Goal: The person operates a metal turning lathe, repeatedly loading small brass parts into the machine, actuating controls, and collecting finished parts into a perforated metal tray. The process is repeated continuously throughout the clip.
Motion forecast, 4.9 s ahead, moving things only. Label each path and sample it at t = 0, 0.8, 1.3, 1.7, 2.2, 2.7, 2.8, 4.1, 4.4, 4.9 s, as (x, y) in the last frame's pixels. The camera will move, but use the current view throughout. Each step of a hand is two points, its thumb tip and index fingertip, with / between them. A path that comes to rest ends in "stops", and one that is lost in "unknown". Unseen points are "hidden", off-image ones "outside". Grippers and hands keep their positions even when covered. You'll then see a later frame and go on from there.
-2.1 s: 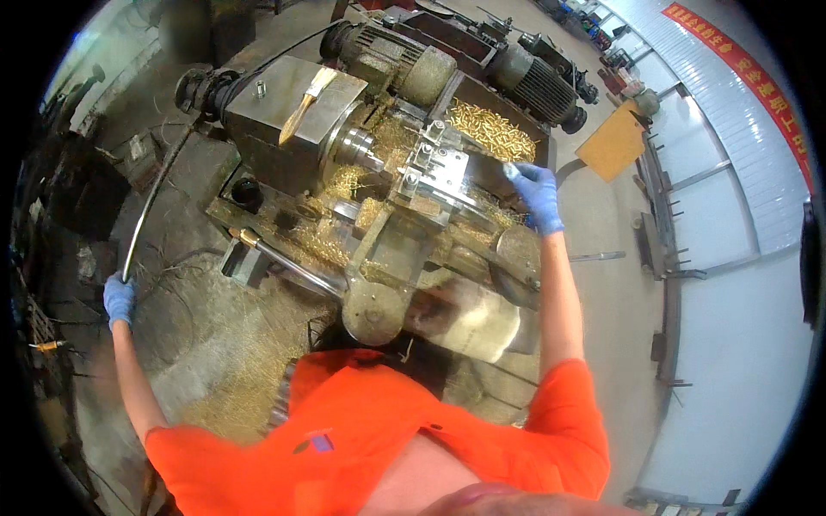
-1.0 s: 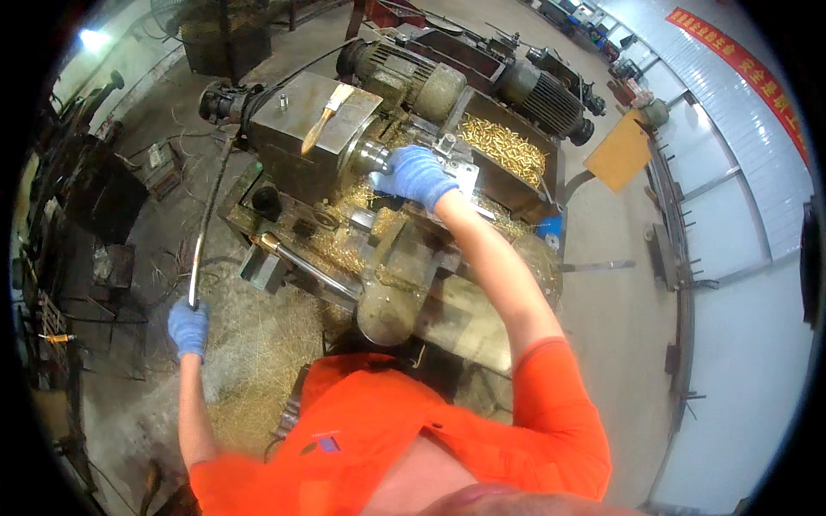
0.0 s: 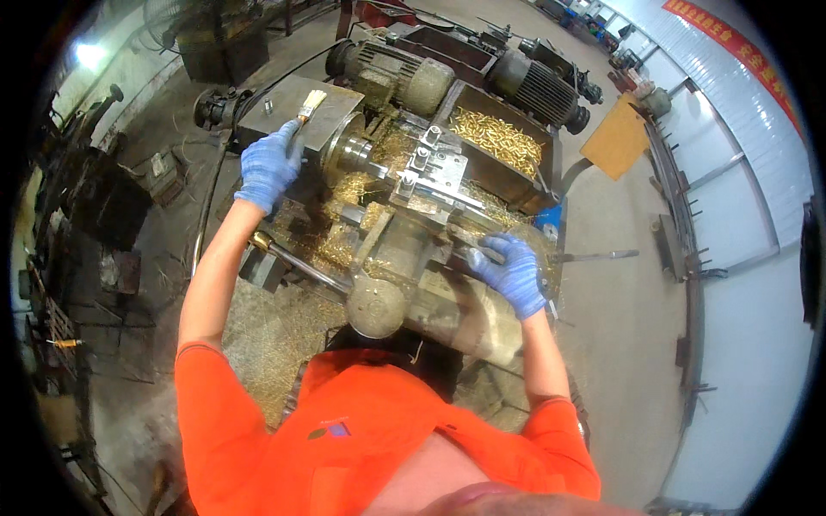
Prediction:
wooden-handled paintbrush: (303, 119) (390, 157) (402, 117) (381, 103) (350, 83) (316, 117) stops
small brass part: hidden hidden hidden hidden hidden hidden hidden hidden (426, 265) (411, 274)
left hand: (302, 137)/(296, 122) (390, 168)/(388, 162) (406, 123)/(403, 119) (394, 144)/(391, 141) (353, 97)/(345, 88) (277, 121)/(272, 98) (273, 111)/(266, 87) (453, 265)/(456, 271) (435, 257)/(443, 264) (396, 265)/(394, 267)
right hand: (471, 257)/(484, 244) (487, 294)/(499, 286) (492, 305)/(502, 299) (504, 317)/(512, 313) (522, 341)/(527, 338) (567, 400)/(569, 403) (573, 420)/(572, 424) (493, 326)/(502, 302) (439, 299)/(445, 272) (411, 297)/(420, 286)

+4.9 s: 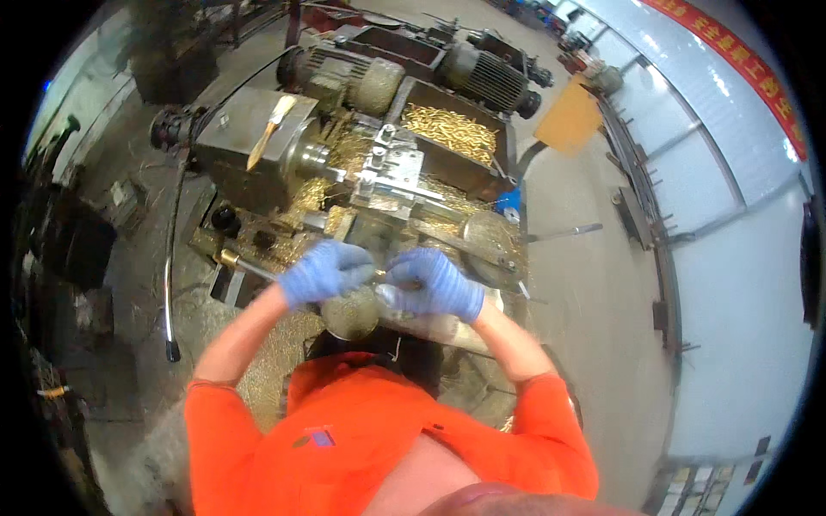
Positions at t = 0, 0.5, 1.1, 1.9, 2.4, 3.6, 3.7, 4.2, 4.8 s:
long curved steel clamp lever: (169, 264) (172, 246) (172, 249) (133, 249) stops
brass-tipped steel lever with round hub: (262, 272) (262, 272) (262, 272) (262, 272) (262, 272) (257, 274) (256, 275) (256, 275) (254, 317)
flat steel feed lever with round hub: (565, 232) (565, 232) (565, 232) (565, 232) (561, 233) (556, 332) (555, 333) (555, 336) (562, 284)
steel lathe tool slide with clamped cutters: (391, 168) (391, 168) (391, 168) (391, 168) (391, 168) (370, 159) (368, 159) (369, 160) (380, 172)
stained cream cover sheet: (439, 322) (439, 322) (439, 322) (439, 322) (439, 322) (433, 306) stops
small brass part: (379, 273) hidden hidden (348, 176) (348, 176) hidden hidden hidden hidden
left hand: (365, 266)/(362, 268) (181, 317)/(177, 317) (174, 319)/(166, 315) (218, 294)/(214, 288) (210, 263)/(207, 257) (219, 217)/(217, 224) (217, 218)/(213, 224) (217, 221)/(211, 227) (202, 298)/(206, 308)
right hand: (383, 295)/(391, 284) (333, 189)/(347, 178) (326, 187)/(344, 172) (442, 229)/(449, 212) (536, 251)/(542, 234) (569, 357)/(575, 364) (566, 359)/(573, 365) (555, 351)/(564, 353) (577, 296)/(586, 293)

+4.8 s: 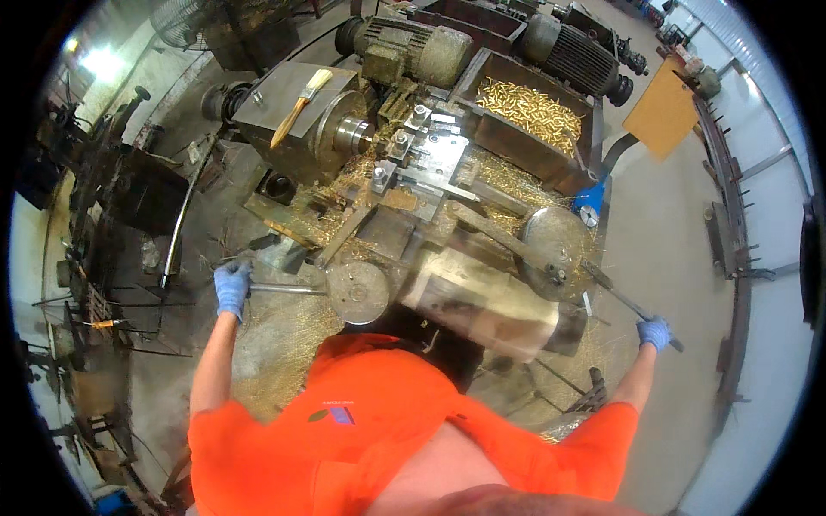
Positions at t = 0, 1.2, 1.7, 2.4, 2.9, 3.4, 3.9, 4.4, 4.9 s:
brass-tipped steel lever with round hub: (284, 288) (282, 293) (286, 294) (287, 293) (284, 293) (282, 293) (280, 293) (273, 292) (296, 311)
flat steel feed lever with round hub: (632, 304) (621, 336) (624, 342) (622, 352) (617, 354) (615, 358) (612, 363) (606, 363) (643, 259)
left hand: (246, 261)/(250, 270) (251, 269)/(249, 275) (277, 261)/(271, 262) (276, 261)/(272, 260) (275, 259)/(272, 258) (274, 259)/(271, 258) (273, 259)/(270, 257) (241, 266)/(241, 268) (258, 294)/(261, 303)
right hand: (644, 323)/(655, 322) (637, 371)/(641, 378) (634, 375)/(638, 381) (628, 385)/(632, 392) (622, 394)/(627, 398) (613, 400)/(620, 404) (610, 406)/(618, 411) (596, 348)/(615, 340) (629, 259)/(640, 249)

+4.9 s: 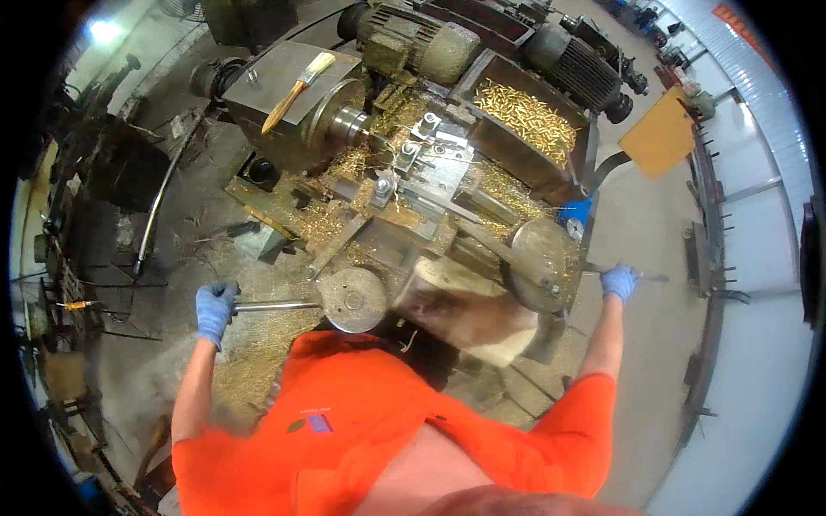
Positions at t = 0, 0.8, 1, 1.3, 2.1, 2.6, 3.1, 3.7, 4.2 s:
brass-tipped steel lever with round hub: (274, 306) (274, 348) (274, 342) (296, 324) (299, 321) (300, 319) (301, 318) (299, 319) (269, 338)
flat steel feed lever with round hub: (623, 273) (610, 317) (605, 334) (599, 359) (596, 350) (595, 355) (591, 360) (586, 364) (593, 359)
steel lathe tool slide with clamped cutters: (430, 164) (405, 176) (405, 173) (402, 169) (407, 165) (409, 163) (407, 166) (405, 163) (398, 165)
left hand: (234, 284)/(237, 294) (243, 349)/(249, 364) (245, 344)/(249, 360) (296, 331)/(285, 331) (303, 331)/(295, 329) (305, 332)/(294, 328) (303, 333)/(300, 325) (301, 333)/(298, 324) (257, 330)/(257, 332)
right hand: (609, 272)/(621, 263) (602, 304)/(607, 313) (595, 318)/(600, 326) (589, 345)/(597, 348) (603, 383)/(606, 388) (599, 388)/(602, 394) (594, 394)/(598, 399) (586, 400)/(590, 406) (578, 334)/(594, 324)

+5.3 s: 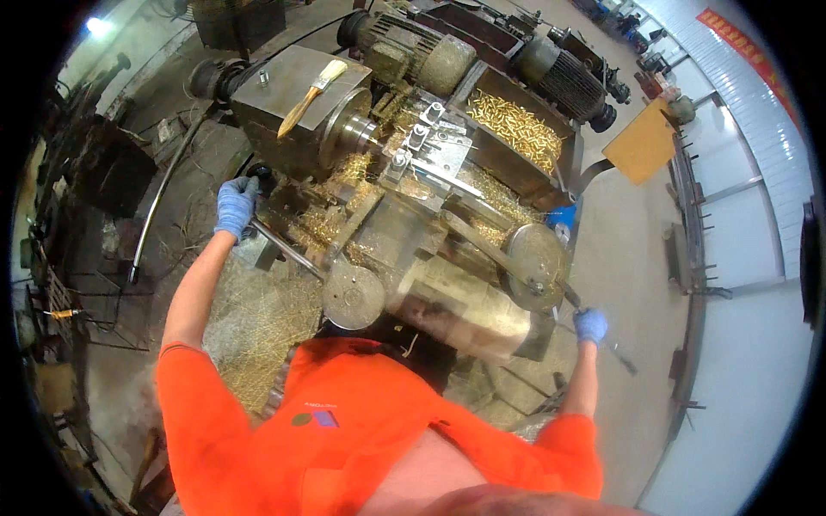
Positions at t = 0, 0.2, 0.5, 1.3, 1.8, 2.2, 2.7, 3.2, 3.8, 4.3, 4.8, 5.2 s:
wooden-handled paintbrush: (310, 97) (310, 97) (310, 97) (310, 97) (310, 97) (310, 97) (310, 97) (310, 97) (310, 97) (310, 97) (310, 97) (289, 86)
long curved steel clamp lever: (159, 196) (159, 196) (159, 196) (159, 196) (159, 196) (159, 196) (159, 196) (159, 196) (172, 172) (204, 184) (185, 220) (185, 220)
brass-tipped steel lever with round hub: (287, 248) (280, 248) (277, 245) (303, 258) stops
flat steel feed lever with round hub: (598, 328) (577, 362) (570, 372) (609, 235) stops
steel lathe tool slide with clamped cutters: (430, 148) (421, 143) (417, 143) (448, 160) stops
left hand: (256, 180)/(256, 189) (249, 181)/(247, 186) (245, 178)/(245, 186) (268, 195)/(270, 203) (271, 195)/(274, 199) (245, 206)/(244, 202) (260, 232)/(254, 231) (239, 241)/(235, 237) (148, 244)/(140, 237) (192, 259)/(180, 257) (275, 129)/(253, 97) (298, 91)/(289, 92)
right hand: (577, 312)/(585, 317) (561, 332)/(569, 342) (554, 337)/(562, 346) (465, 177)/(466, 153) (434, 183)/(444, 163) (542, 219)/(553, 209) (544, 353)/(550, 355) (559, 306)/(563, 312) (375, 166)/(392, 158) (365, 155)/(391, 151) (457, 203)/(471, 184) (448, 271)/(463, 253)

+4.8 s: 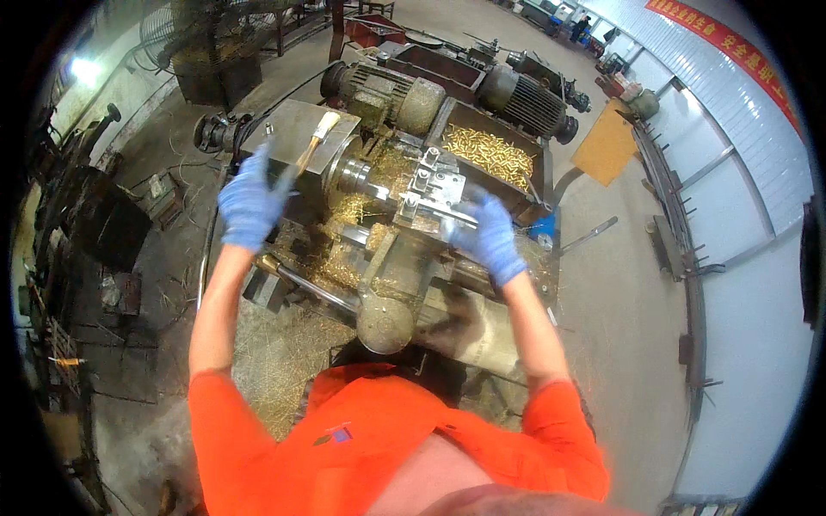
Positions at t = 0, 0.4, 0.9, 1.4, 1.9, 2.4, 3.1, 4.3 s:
wooden-handled paintbrush: (311, 147) (295, 135) (394, 186) (396, 145) (403, 138) (318, 134) stops
left hand: (287, 173)/(265, 145) (303, 140)/(295, 140) (393, 188)/(382, 187) (403, 152)/(396, 151) (394, 137)/(391, 134) (282, 151)/(277, 132) (276, 162)/(270, 146) (436, 286)/(439, 292)
right hand: (449, 225)/(458, 208) (449, 285)/(460, 269) (460, 301)/(471, 289) (470, 315)/(481, 305) (483, 325)/(493, 318) (553, 391)/(557, 396) (530, 432)/(533, 441) (430, 314)/(439, 302)

